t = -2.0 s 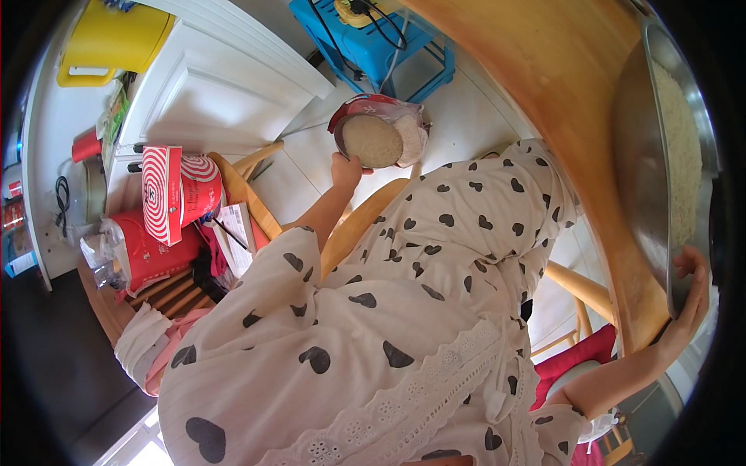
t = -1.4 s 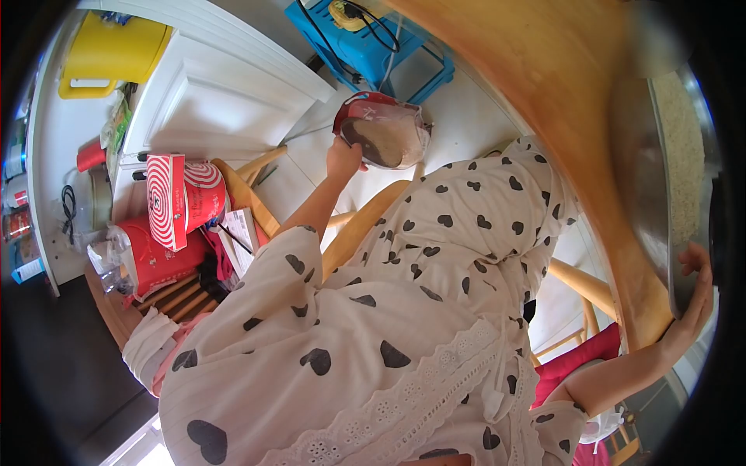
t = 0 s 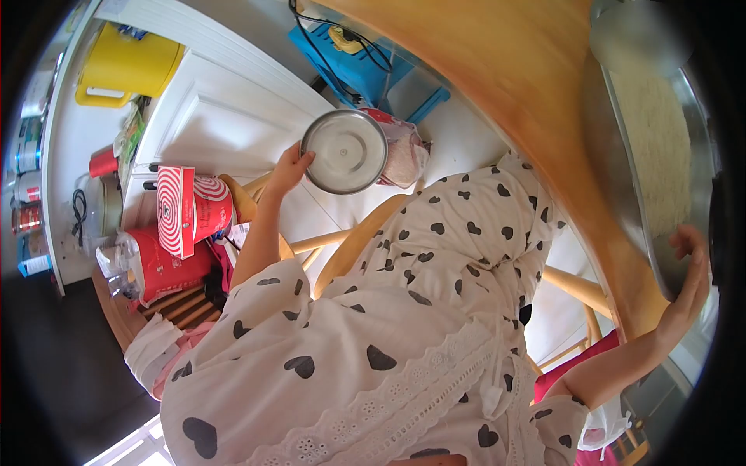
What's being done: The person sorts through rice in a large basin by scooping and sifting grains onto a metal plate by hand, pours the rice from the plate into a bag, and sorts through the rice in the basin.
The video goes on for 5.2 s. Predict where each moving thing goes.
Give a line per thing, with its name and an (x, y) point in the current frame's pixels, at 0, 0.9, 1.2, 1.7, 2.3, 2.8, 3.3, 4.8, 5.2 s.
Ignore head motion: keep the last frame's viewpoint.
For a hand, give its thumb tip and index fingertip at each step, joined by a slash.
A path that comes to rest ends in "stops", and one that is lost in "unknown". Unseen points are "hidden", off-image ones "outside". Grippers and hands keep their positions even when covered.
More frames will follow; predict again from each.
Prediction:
round metal plate: (344, 151) hidden hidden (648, 38) (640, 36) (647, 37) (645, 35) (644, 30) (641, 27)
right hand: (698, 254)/(684, 233) (686, 258)/(677, 257) (702, 249)/(701, 228) (670, 220)/(668, 178) (661, 209)/(657, 164) (699, 241)/(687, 220) (658, 212)/(647, 176) (666, 183)/(653, 147) (671, 252)/(663, 196)

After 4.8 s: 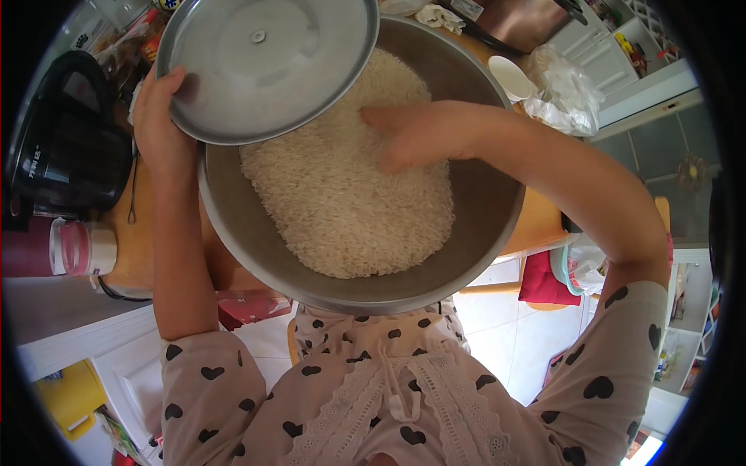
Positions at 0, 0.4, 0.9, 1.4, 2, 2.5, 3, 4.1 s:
round metal plate: (267, 51) (264, 52) (261, 46) (258, 47) (256, 49) (253, 49) (245, 48) (240, 44)
left hand: (171, 71)/(180, 50) (170, 74)/(178, 53) (169, 71)/(179, 46) (168, 72)/(179, 49) (166, 71)/(176, 52) (162, 70)/(177, 49) (155, 73)/(171, 54) (152, 76)/(165, 54)
right hand: (396, 166)/(372, 131) (430, 253)/(375, 228) (476, 128)/(452, 121) (455, 149)/(434, 140) (389, 267)/(388, 260) (455, 148)/(434, 139) (417, 220)/(382, 200) (293, 120)/(293, 110)

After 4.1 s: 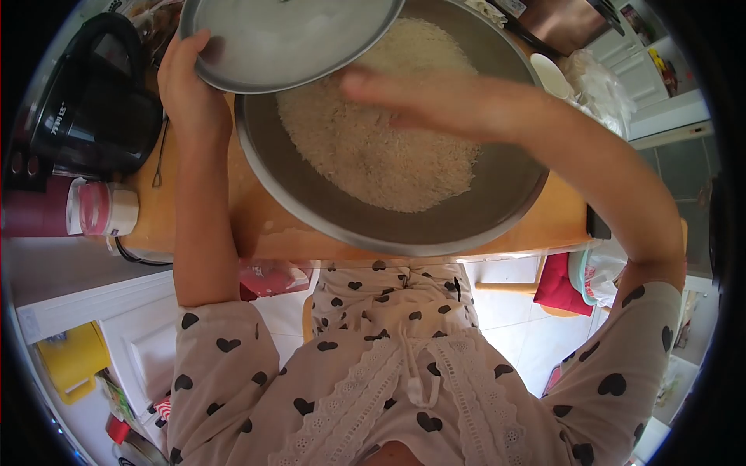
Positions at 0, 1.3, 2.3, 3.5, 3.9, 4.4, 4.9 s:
round metal plate: (291, 12) (271, 14) (261, 14) (265, 11) (278, 12) (283, 6) (290, 7)
left hand: (197, 34)/(210, 15) (191, 42)/(201, 35) (184, 41)/(193, 33) (187, 38)/(199, 31) (188, 45)/(198, 34) (190, 39)/(203, 26) (184, 42)/(200, 31)
right hand: (352, 85)/(342, 80) (519, 169)/(519, 146) (553, 256)/(544, 241) (547, 278)/(562, 243) (500, 159)/(468, 113) (426, 143)/(381, 119) (450, 79)/(443, 62)

